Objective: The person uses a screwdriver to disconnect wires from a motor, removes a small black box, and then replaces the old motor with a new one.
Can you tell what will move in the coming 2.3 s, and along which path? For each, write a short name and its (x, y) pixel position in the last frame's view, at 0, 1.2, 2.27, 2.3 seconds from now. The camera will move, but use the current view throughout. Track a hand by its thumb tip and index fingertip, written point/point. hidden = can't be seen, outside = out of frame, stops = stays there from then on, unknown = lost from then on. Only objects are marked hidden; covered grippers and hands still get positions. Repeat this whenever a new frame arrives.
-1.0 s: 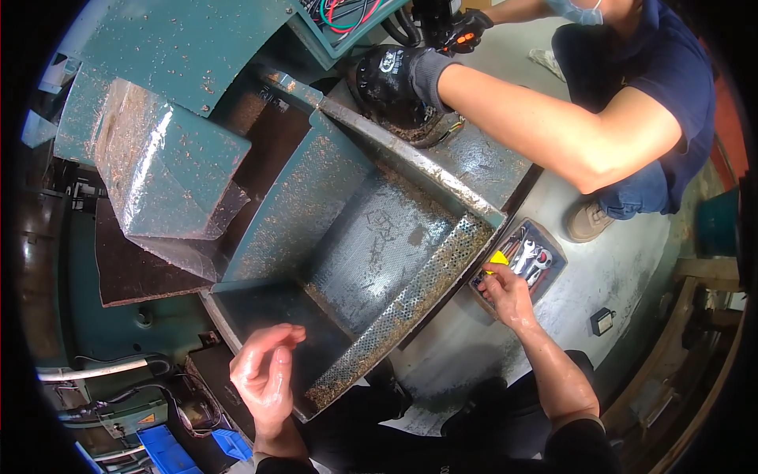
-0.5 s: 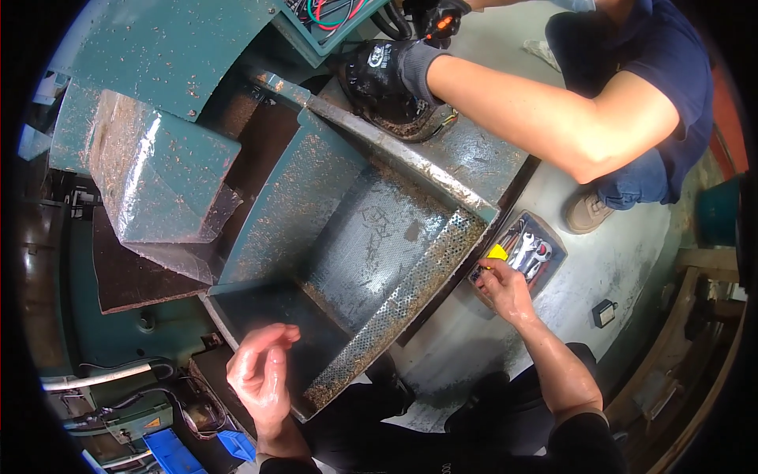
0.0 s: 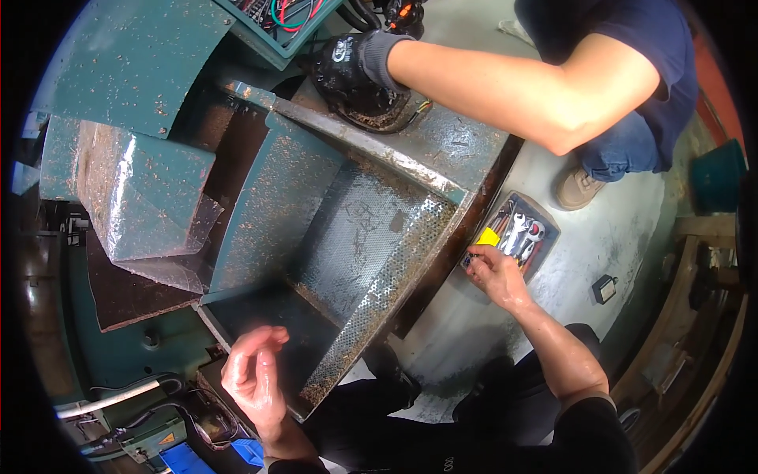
right hand: (476, 261)/(472, 251) (453, 293)/(454, 275) stops

